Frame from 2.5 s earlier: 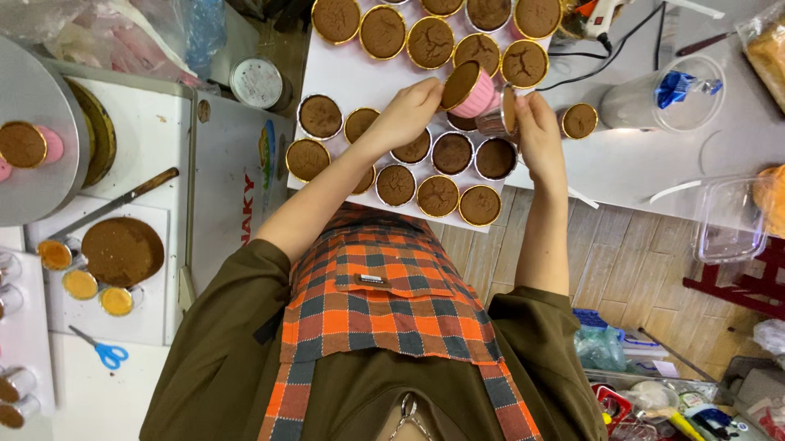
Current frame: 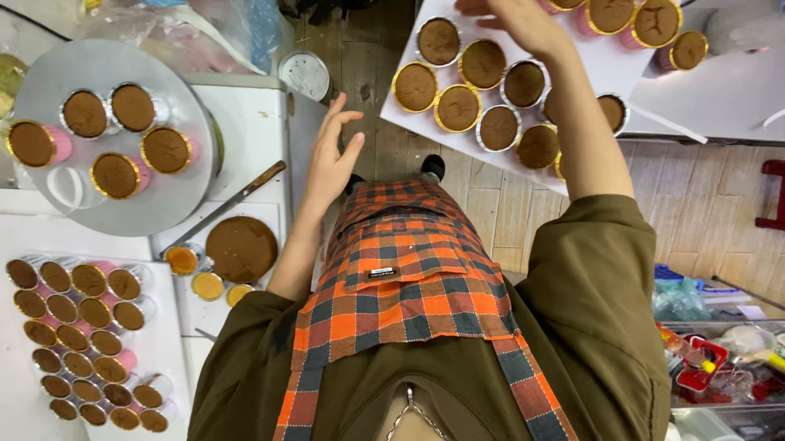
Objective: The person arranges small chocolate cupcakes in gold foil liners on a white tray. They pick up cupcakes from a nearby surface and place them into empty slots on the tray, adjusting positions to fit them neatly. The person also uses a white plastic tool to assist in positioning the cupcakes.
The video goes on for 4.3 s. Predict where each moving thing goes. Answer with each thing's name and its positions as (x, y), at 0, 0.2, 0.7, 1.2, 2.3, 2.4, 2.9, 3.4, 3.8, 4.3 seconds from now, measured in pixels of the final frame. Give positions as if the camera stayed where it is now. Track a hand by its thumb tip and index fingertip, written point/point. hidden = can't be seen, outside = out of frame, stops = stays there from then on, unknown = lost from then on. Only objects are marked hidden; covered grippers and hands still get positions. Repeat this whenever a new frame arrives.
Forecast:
white tape roll: hidden hidden hidden hidden (731, 4) (717, 5) (631, 95) (585, 94) (570, 100) (579, 92)
left hand: (359, 135)/(357, 117) (360, 124)/(357, 105) (323, 73)/(321, 61) outside/(373, 14) (317, 41)/(322, 37) (374, 53)/(375, 54) (613, 157)/(625, 60) (547, 147)/(524, 124) (534, 143)/(510, 125) (520, 127)/(501, 110)
right hand: outside outside/(476, 9) (653, 6)/(594, 28) (635, 35)/(592, 40) (733, 32)/(733, 28) (728, 43)/(733, 39) (614, 142)/(637, 135) (569, 132)/(581, 138) (557, 142)/(567, 142) (550, 143)/(571, 138)

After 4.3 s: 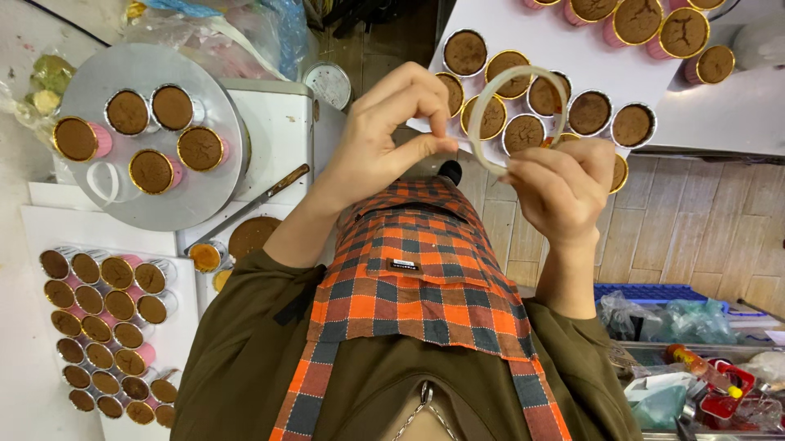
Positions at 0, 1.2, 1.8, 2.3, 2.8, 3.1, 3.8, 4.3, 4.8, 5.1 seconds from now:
white tape roll: (518, 120) (620, 107) (628, 96) (588, 82) (587, 85) (587, 83) (591, 81) (598, 74) (603, 62) (627, 56)
left hand: (456, 147)/(436, 129) (399, 26)/(384, 13) (347, 59)/(323, 52) (483, 140)/(475, 111) (477, 141)/(502, 132) (472, 144)/(500, 132) (470, 141)/(493, 133) (471, 143)/(492, 135) (471, 144)/(494, 136) (470, 151)/(493, 140)
right hand: (498, 167)/(515, 164) (580, 102)/(598, 109) (574, 121)/(581, 128) (515, 121)/(534, 125) (527, 117)/(545, 129) (529, 118)/(547, 130) (534, 118)/(551, 129) (542, 111)/(557, 120) (544, 102)/(563, 110) (553, 101)/(584, 100)

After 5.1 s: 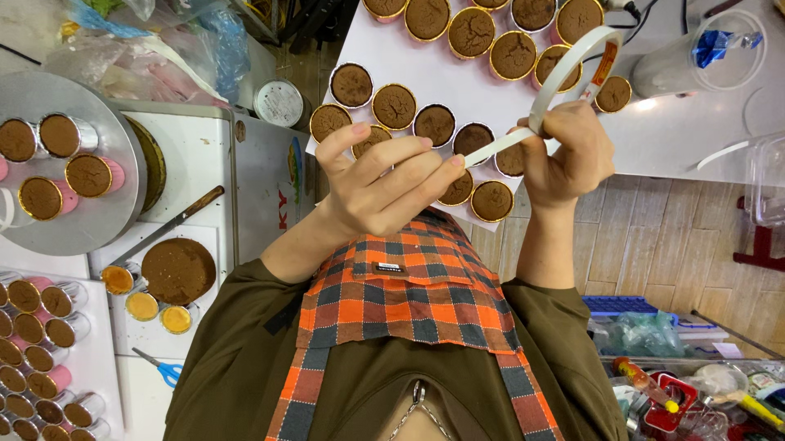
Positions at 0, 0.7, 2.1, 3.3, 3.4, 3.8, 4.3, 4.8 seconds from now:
white tape roll: (575, 78) (671, 86) (582, 128) hidden hidden hidden hidden hidden
left hand: (440, 166)/(461, 156) (379, 133)/(380, 125) (384, 69)/(375, 59) (375, 60)/(366, 49) (375, 59)/(365, 49) (371, 56)/(363, 46) stops
right hand: (514, 118)/(541, 117) (635, 113)/(687, 108) (556, 123)/(564, 121) (512, 129)/(524, 126) (512, 129)/(524, 126) (513, 124)/(524, 120) (513, 121)/(522, 116) (517, 119)/(527, 111)

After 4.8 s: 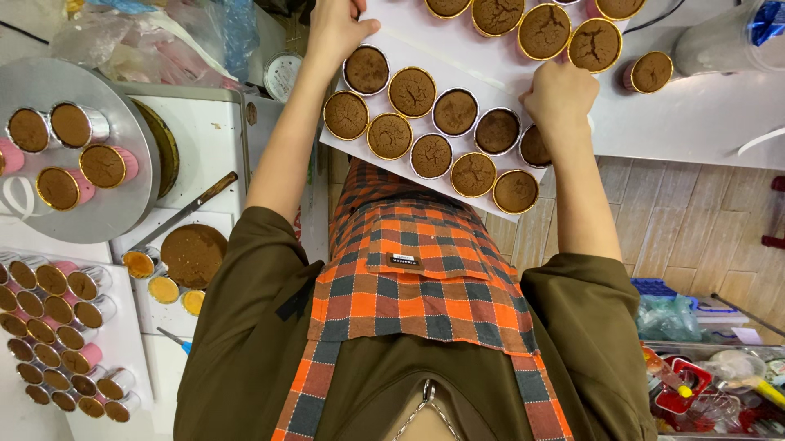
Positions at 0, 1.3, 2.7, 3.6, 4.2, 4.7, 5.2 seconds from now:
white tape roll: hidden hidden hidden hidden (551, 104) (672, 176) outside
left hand: (374, 21)/(359, 8) (507, 90)/(496, 72) (500, 91)/(496, 65) (497, 91)/(490, 86) (504, 86)/(486, 60) (403, 1)/(368, 21) (355, 71)/(346, 81)
right hand: (530, 97)/(541, 89) (525, 100)/(531, 96) (520, 111)/(521, 108) (526, 108)/(543, 108) (521, 76)/(537, 65) unknown

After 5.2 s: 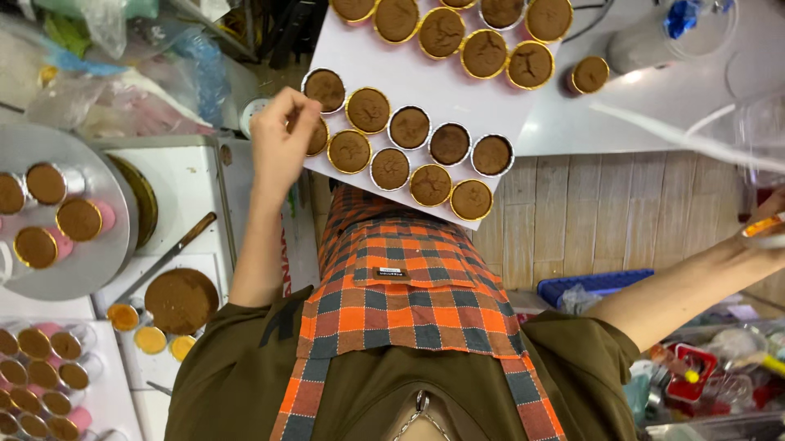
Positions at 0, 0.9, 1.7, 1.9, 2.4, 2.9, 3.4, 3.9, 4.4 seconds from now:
white tape roll: (767, 229) (533, 257) (424, 276) (400, 258) (430, 235) (571, 114) hidden hidden hidden
chocolate cupcake in gold-rimmed pink liner: (39, 247) (39, 247) (39, 247) (39, 247) (39, 247) (39, 247) (39, 247) (65, 205) (64, 198)
left hand: (315, 104)/(309, 114) (521, 278)/(522, 247) (396, 280)/(396, 269) (370, 254)/(376, 242) (410, 251)/(398, 221) (435, 197)/(425, 179) (329, 156)/(334, 169) (130, 186)/(65, 189) (107, 193)/(50, 186)
right hand: outside (598, 247)/(610, 210) (455, 249)/(462, 231) (421, 224)/(416, 202) (465, 220)/(459, 201) (580, 101)/(577, 86) (550, 38)/(551, 23) (306, 147)/(309, 151) (311, 174)/(312, 176)

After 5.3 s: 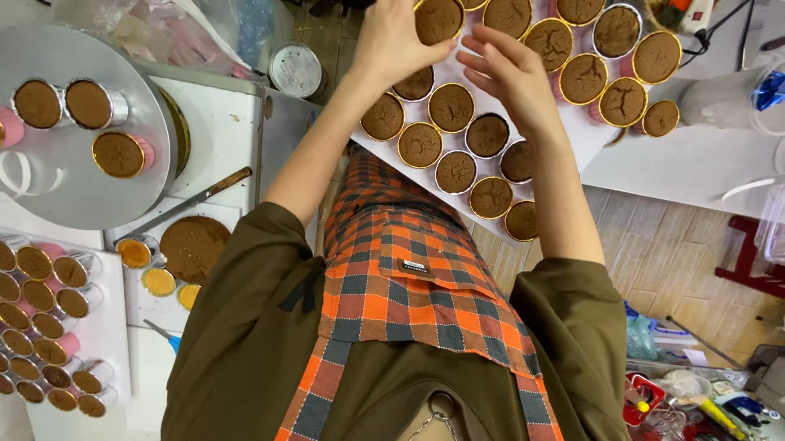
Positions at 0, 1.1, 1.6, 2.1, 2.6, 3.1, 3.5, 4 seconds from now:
chocolate cupcake in gold-rimmed pink liner: (438, 20) (451, 38) (443, 48) (429, 46) (460, 125) stops
chocolate cupcake in gold-rimmed pink liner: (121, 154) (121, 154) (121, 154) (121, 154) (121, 154) (133, 170) (176, 191) (477, 222)
left hand: (451, 41)/outside (432, 31)/(433, 4) (426, 47)/(430, 20) (420, 63)/(413, 21) (349, 64)/(314, 18) (169, 170)/(84, 156) (215, 204)/(127, 175) (460, 257)/(457, 201)
right hand: (487, 48)/(477, 27) (474, 51)/(469, 36) (462, 65)/(459, 46) (461, 58)/(458, 30) (441, 91)/(451, 31) (341, 189)/(330, 147) (332, 248)/(328, 212) (474, 230)/(486, 190)

